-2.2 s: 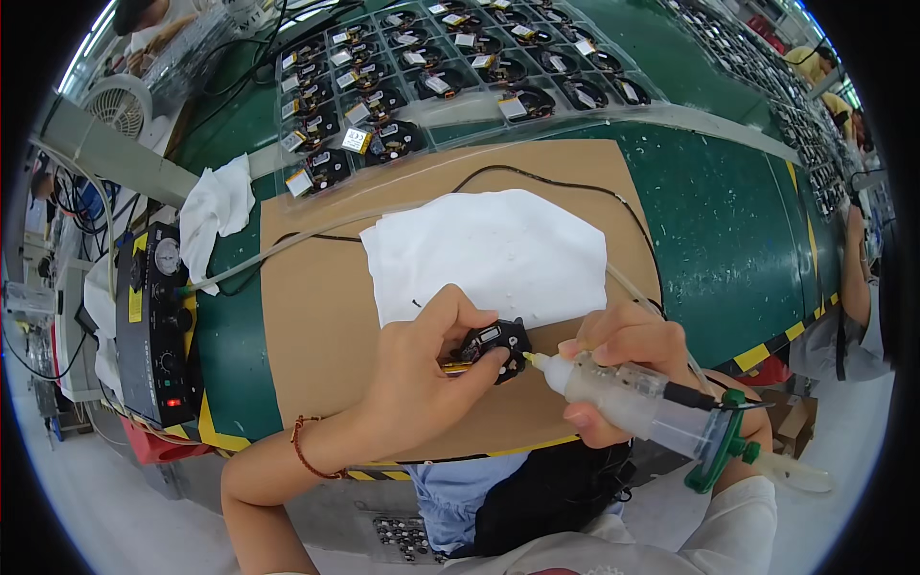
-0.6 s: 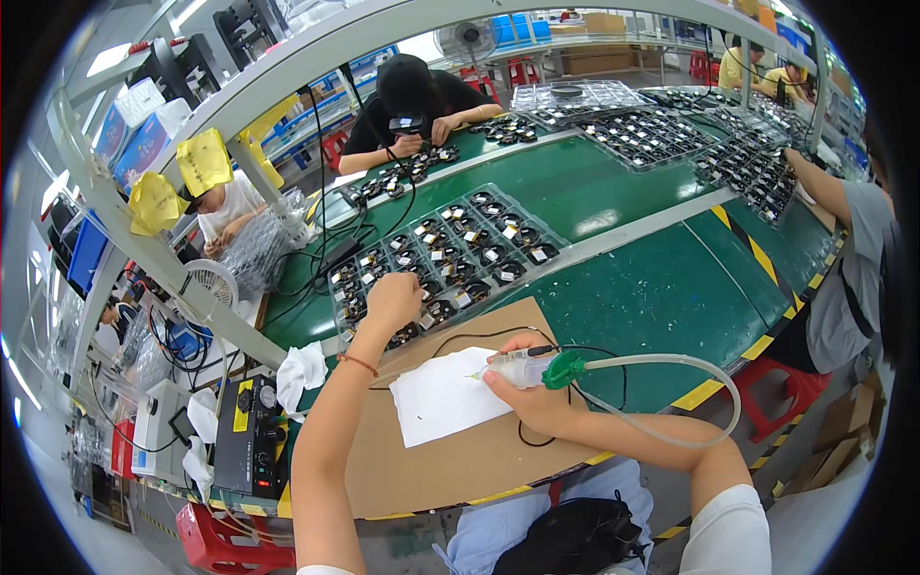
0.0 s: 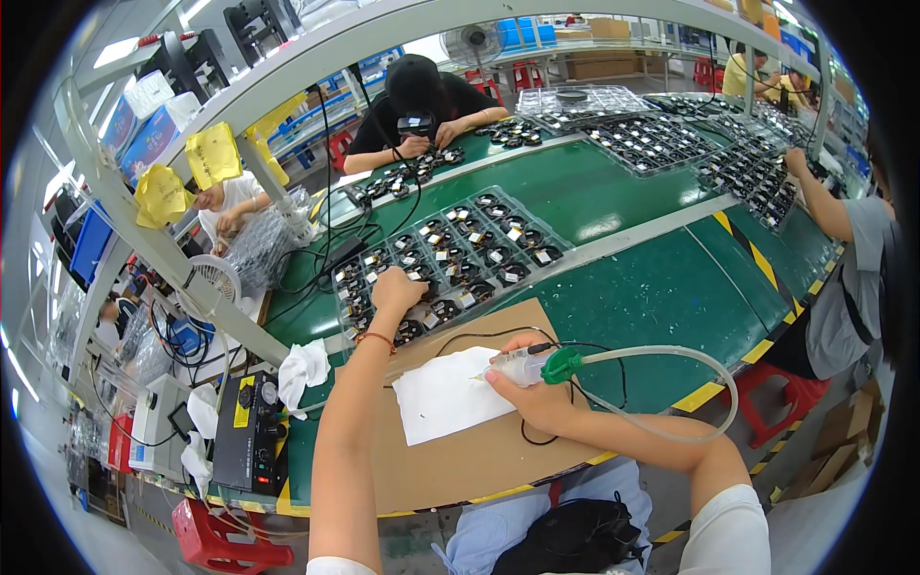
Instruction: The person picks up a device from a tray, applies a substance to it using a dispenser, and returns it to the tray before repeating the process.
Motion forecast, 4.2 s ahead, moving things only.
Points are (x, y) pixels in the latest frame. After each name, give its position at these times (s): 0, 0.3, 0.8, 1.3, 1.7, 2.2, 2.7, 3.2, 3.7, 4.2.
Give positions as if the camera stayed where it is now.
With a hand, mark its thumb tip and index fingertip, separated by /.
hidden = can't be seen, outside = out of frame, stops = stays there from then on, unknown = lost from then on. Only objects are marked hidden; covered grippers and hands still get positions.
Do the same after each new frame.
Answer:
clear syringe dispenser with green cap: (529, 368) (534, 366) (542, 363) (553, 379) (533, 433) (519, 462) (509, 483) stops
round black device with battery: (427, 289) (399, 285) (448, 423) (476, 435) stops
left hand: (423, 288)/(403, 289) (396, 282)/(395, 285) (442, 422)/(457, 393) (478, 466)/(483, 418) (480, 455)/(472, 419) (483, 460)/(472, 423) (481, 458)/(466, 421) (481, 458)/(466, 421) (487, 459)/(464, 422) (490, 457)/(462, 421)

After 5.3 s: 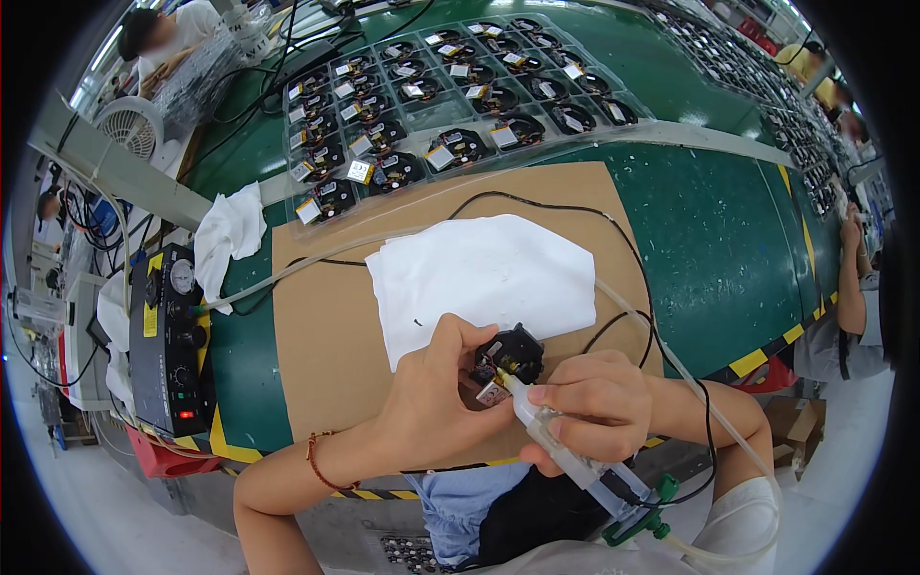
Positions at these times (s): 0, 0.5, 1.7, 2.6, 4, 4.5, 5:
clear syringe dispenser with green cap: (581, 459) (589, 456) (629, 407) (639, 387) stops
round black device with battery: (509, 359) (508, 359) (500, 369) (499, 371) (502, 372) stops
right hand: (523, 449)/(557, 427) (526, 444)/(562, 422) (542, 425)/(586, 353) (556, 410)/(599, 336) stops

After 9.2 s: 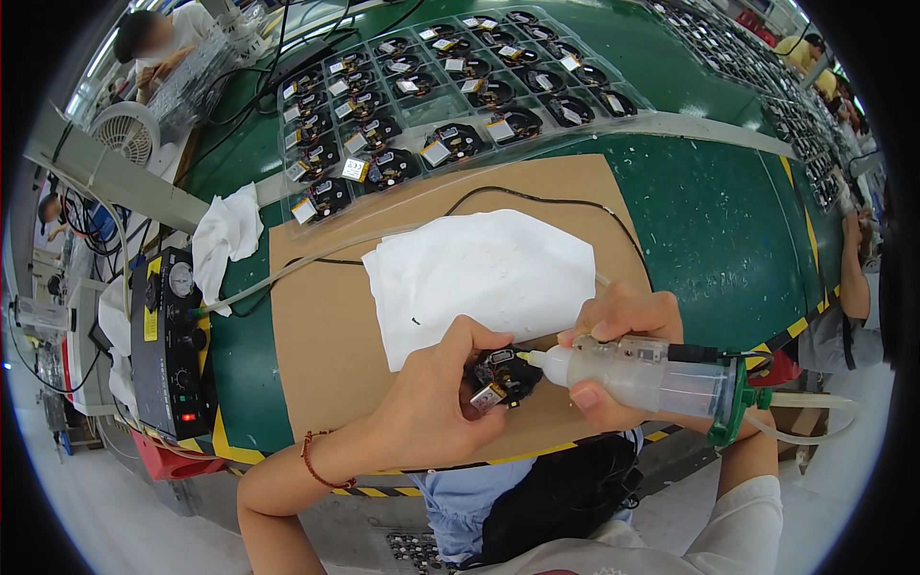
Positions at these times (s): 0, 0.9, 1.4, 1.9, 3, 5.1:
clear syringe dispenser with green cap: (641, 378) (649, 394) (620, 431) stops
round black device with battery: (505, 375) (484, 349) (486, 352) hidden (486, 354) (484, 354)
left hand: (498, 405)/(496, 341) (490, 363)/(469, 324) (488, 360)/(474, 329) unknown
right hand: (560, 405)/(605, 330) (576, 432)/(634, 342) (547, 453)/(574, 398) (542, 454)/(575, 391) stops

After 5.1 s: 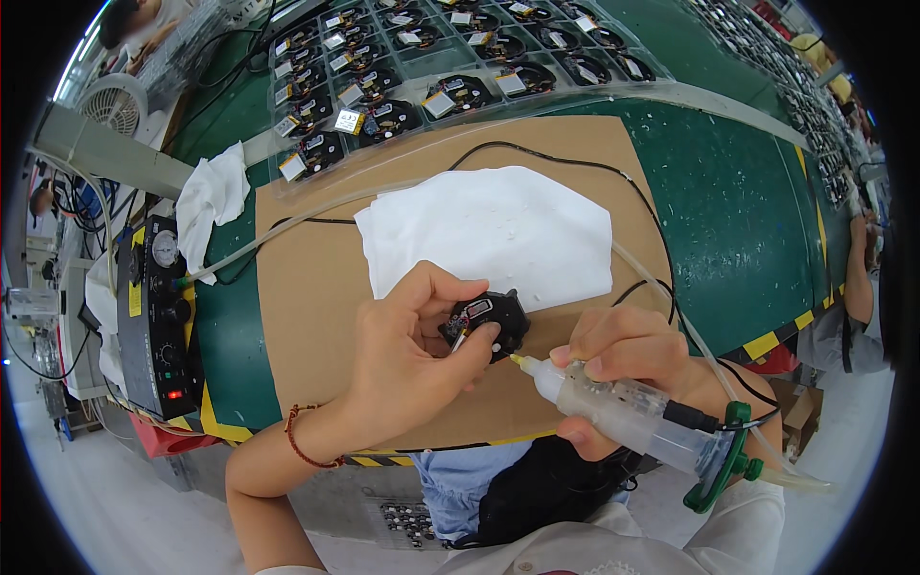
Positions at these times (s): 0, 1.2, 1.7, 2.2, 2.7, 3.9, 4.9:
clear syringe dispenser with green cap: (632, 418) (630, 405) (633, 404) (633, 403) (632, 402) (665, 378) (619, 272)
round black device with battery: (489, 325) (490, 335) (490, 335) (490, 336) (491, 334) (491, 337) (421, 65)
left hand: (491, 331)/(477, 297) (491, 343)/(481, 310) (493, 341)/(482, 313) (488, 345)/(483, 307) (489, 343)/(483, 305) (487, 342)/(478, 309) (421, 93)/(407, 57)
right hand: (549, 435)/(593, 366) (545, 408)/(592, 344) (549, 410)/(598, 341) (549, 407)/(599, 339) (547, 406)/(596, 334) (574, 383)/(660, 320) (549, 271)/(595, 222)

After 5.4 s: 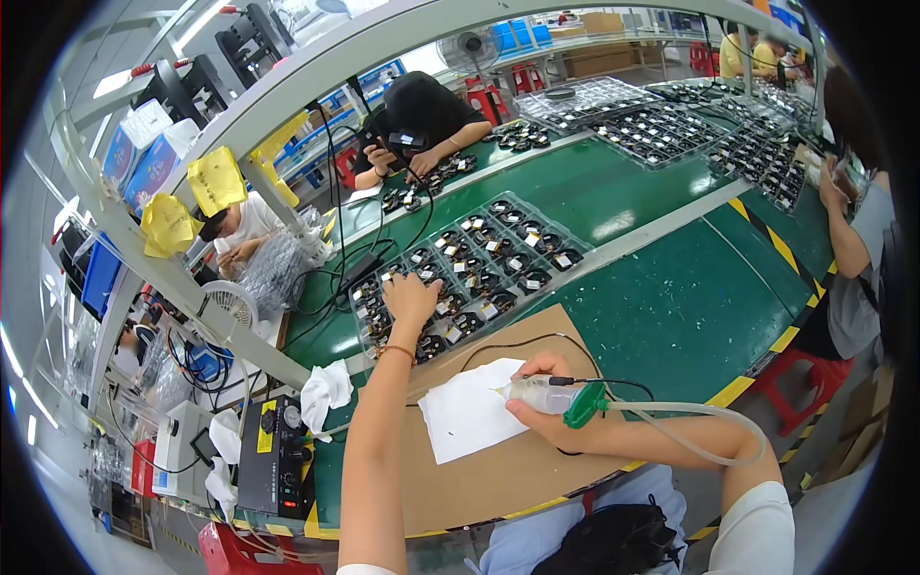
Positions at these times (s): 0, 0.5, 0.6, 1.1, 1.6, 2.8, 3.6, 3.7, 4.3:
clear syringe dispenser with green cap: (552, 395) (548, 396) (549, 397) (555, 398) (552, 410) (553, 468) (543, 492) (543, 492) hidden
round black device with battery: (430, 286) (435, 284) (430, 276) (472, 409) (490, 443) (497, 447) stops
left hand: (441, 287)/(420, 289) (433, 287)/(415, 289) (427, 275)/(414, 280) (469, 405)/(465, 397) (500, 452)/(496, 426) (517, 474)/(501, 438) stops
right hand: (512, 409)/(528, 376) (509, 409)/(525, 377) (508, 410)/(524, 378) (516, 403)/(529, 370) (518, 424)/(520, 383) (519, 488)/(521, 443) (517, 500)/(520, 471) (517, 500)/(520, 471) unknown

